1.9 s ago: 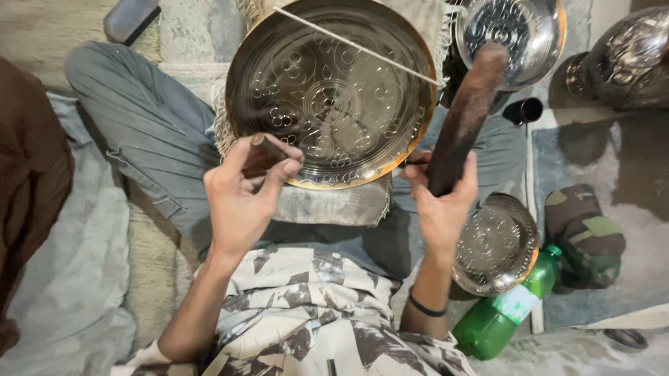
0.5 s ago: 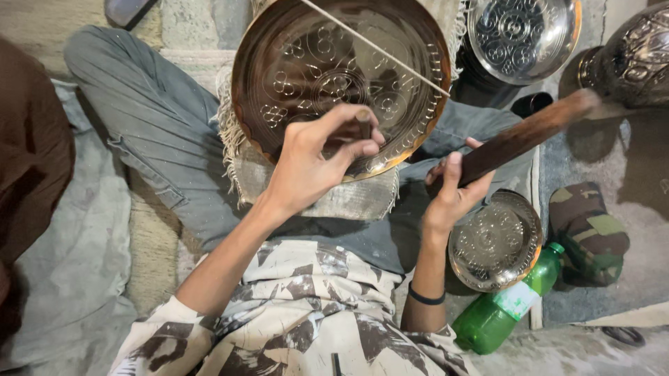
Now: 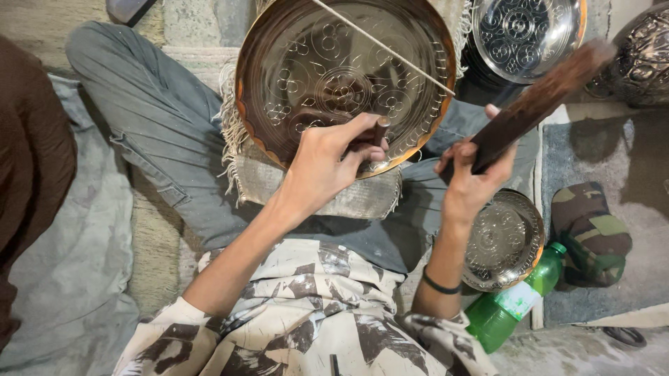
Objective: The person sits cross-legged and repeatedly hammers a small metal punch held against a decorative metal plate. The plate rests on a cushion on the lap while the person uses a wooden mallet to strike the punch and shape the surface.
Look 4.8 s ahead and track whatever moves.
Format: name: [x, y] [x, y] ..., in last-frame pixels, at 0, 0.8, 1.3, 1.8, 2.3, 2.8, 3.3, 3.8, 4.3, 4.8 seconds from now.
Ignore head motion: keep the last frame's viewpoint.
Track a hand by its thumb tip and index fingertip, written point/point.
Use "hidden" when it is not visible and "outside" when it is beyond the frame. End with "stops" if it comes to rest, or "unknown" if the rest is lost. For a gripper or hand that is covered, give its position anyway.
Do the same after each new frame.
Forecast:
small metal punch: [378, 133] [374, 137] [393, 147] [391, 163] [385, 157] [374, 128] [385, 136] [384, 145] [354, 137] [355, 132]
dark wooden mallet stick: [533, 108] [427, 121] [448, 136] [435, 157] [430, 166] [501, 150] [478, 123] [504, 106] [399, 109] [411, 69]
left hand: [368, 148]/[385, 120] [366, 153]/[383, 127] [366, 163]/[395, 146] [361, 170]/[405, 155] [362, 167]/[389, 153] [371, 145]/[382, 118] [366, 149]/[390, 125] [367, 164]/[387, 128] [356, 153]/[365, 127] [341, 156]/[359, 126]
right hand: [461, 140]/[492, 117] [466, 152]/[464, 100] [456, 162]/[478, 120] [461, 179]/[478, 143] [434, 179]/[458, 151] [443, 169]/[475, 152] [451, 143]/[487, 124] [468, 131]/[549, 81] [444, 140]/[432, 85] [452, 131]/[442, 59]

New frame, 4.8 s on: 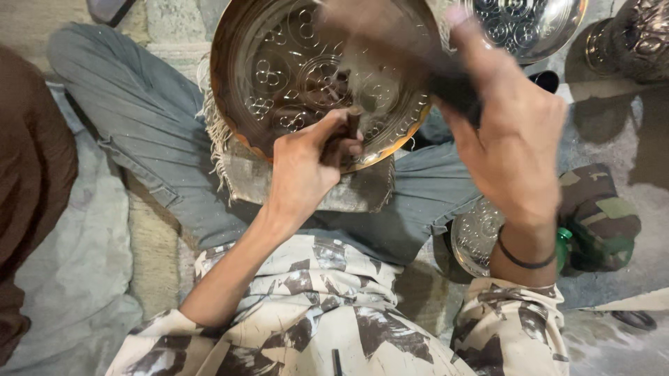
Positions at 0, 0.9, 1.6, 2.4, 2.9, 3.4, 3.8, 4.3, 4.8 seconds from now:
small metal punch: [352, 123] [375, 140] [377, 158] [375, 144] [357, 125] [349, 125] [355, 134] [387, 157] [376, 154]
dark wooden mallet stick: [406, 54] [460, 95] [407, 145] [455, 94] [417, 58] [374, 63] [398, 104] [500, 129] [410, 153]
left hand: [339, 148]/[356, 116] [363, 153]/[380, 124] [351, 167]/[385, 153] [353, 164]/[385, 127] [334, 162]/[356, 124] [334, 148]/[343, 119] [335, 153]/[360, 121] [342, 170]/[386, 148] [346, 167]/[386, 143]
right hand: [451, 118]/[437, 42] [456, 154]/[444, 97] [433, 175]/[443, 130] [444, 131]/[461, 94] [448, 129]/[432, 56] [438, 117]/[412, 44] [442, 143]/[437, 79] [433, 166]/[491, 128] [418, 180]/[442, 142]

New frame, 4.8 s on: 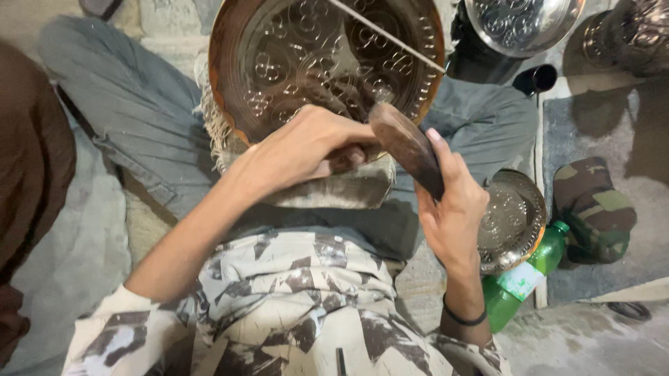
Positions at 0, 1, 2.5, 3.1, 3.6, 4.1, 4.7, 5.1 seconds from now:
small metal punch: [373, 149] [352, 125] [367, 153] [365, 134] [369, 139] [357, 133] [331, 123] [331, 140]
dark wooden mallet stick: [408, 148] [450, 70] [392, 135] [493, 139] [566, 105] [440, 84] [347, 76] [358, 112]
left hand: [344, 163]/[383, 139] [327, 147]/[347, 115] [333, 157]/[376, 143] [341, 145]/[369, 121] [331, 152]/[371, 128] [321, 152]/[355, 120] [322, 147]/[329, 125] [315, 150]/[344, 123]
right hand: [416, 175]/[439, 137] [434, 119]/[463, 38] [419, 167]/[436, 116] [430, 157]/[461, 143] [457, 138]/[499, 120] [425, 135]/[461, 102] [425, 129]/[403, 73] [415, 135]/[422, 78]

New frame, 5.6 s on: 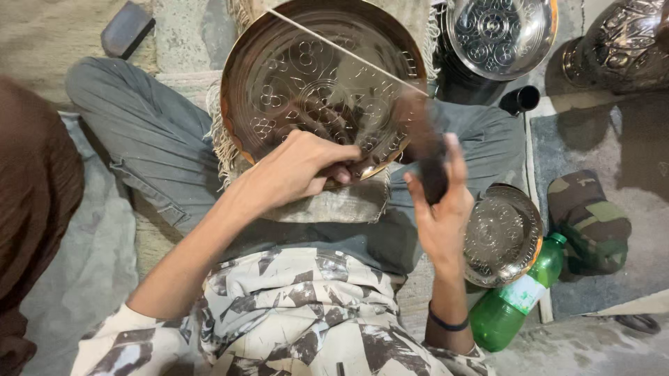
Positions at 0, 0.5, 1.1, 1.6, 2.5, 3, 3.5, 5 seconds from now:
small metal punch: [358, 165] [361, 162] [363, 169] [341, 147] [302, 174] [352, 141] [345, 141] [364, 167]
dark wooden mallet stick: [423, 144] [444, 155] [410, 154] [396, 93] [337, 138] [451, 129] [471, 72] [394, 156]
left hand: [324, 177]/[357, 157] [331, 172]/[363, 153] [326, 183]/[360, 164] [311, 177]/[338, 139] [323, 164]/[315, 155] [341, 157]/[352, 130] [335, 155]/[349, 125] [328, 172]/[373, 156]
right hand: [408, 176]/[438, 138] [404, 194]/[442, 163] [407, 184]/[441, 150] [415, 150]/[414, 92] [423, 143]/[366, 102] [418, 173]/[468, 130] [434, 137]/[455, 82] [401, 189]/[430, 150]

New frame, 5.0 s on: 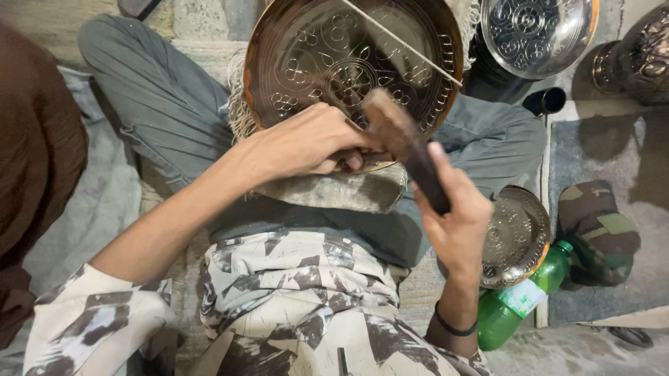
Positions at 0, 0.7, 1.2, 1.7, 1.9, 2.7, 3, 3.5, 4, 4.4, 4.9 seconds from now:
small metal punch: [374, 157] [363, 137] [342, 126] [311, 143] [313, 144] [218, 77] [231, 81] [216, 87] [336, 119] [376, 127] [375, 122]
dark wooden mallet stick: [407, 148] [544, 91] [452, 63] [384, 41] [383, 52] [537, 100] [524, 83] [558, 67] [523, 128] [499, 122] [421, 94]
left hand: [337, 159]/[384, 146] [332, 151]/[363, 133] [321, 147]/[340, 113] [321, 150]/[310, 133] [326, 151]/[318, 133] [249, 95]/[233, 75] [257, 103]/[241, 83] [240, 103]/[227, 88] [354, 135]/[352, 109] [369, 142]/[379, 118] [364, 145]/[373, 122]
right hand: [410, 183]/[445, 145] [448, 152]/[516, 96] [427, 123]/[437, 64] [433, 129]/[386, 51] [436, 134]/[383, 61] [430, 144]/[462, 136] [428, 125]/[455, 118] [442, 104]/[473, 93] [467, 134]/[503, 112] [453, 162]/[496, 112] [444, 139]/[455, 88]

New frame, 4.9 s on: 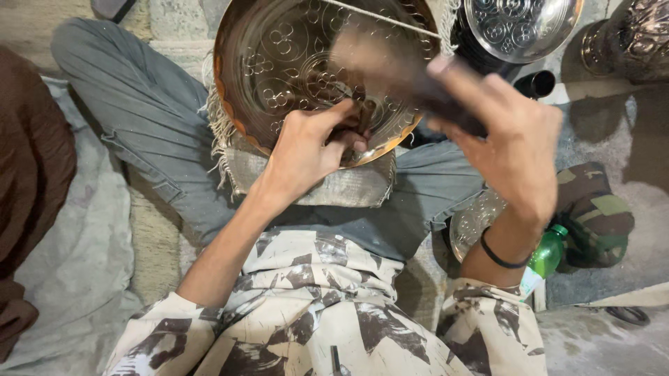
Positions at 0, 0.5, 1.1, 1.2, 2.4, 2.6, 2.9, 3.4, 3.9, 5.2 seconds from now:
small metal punch: [365, 115] [366, 124] [377, 143] [381, 147] [370, 130] [361, 126] [346, 122] [351, 124] [368, 145] [357, 131]
dark wooden mallet stick: [410, 84] [447, 68] [431, 123] [446, 129] [485, 71] [423, 72] [386, 61] [378, 69] [401, 124] [554, 71]
left hand: [355, 139]/[362, 115] [357, 143]/[369, 114] [356, 156]/[383, 135] [349, 156]/[385, 139] [348, 147]/[371, 122] [338, 145]/[360, 116] [330, 149]/[343, 116] [329, 145]/[343, 108] [339, 153]/[371, 136] [330, 153]/[357, 123]
right hand: [436, 128]/[444, 76] [446, 111]/[504, 54] [447, 156]/[462, 135] [450, 158]/[481, 123] [433, 126]/[473, 70] [432, 122]/[444, 72] [435, 118]/[427, 71] [437, 125]/[416, 89] [424, 153]/[420, 102] [460, 94]/[581, 44]

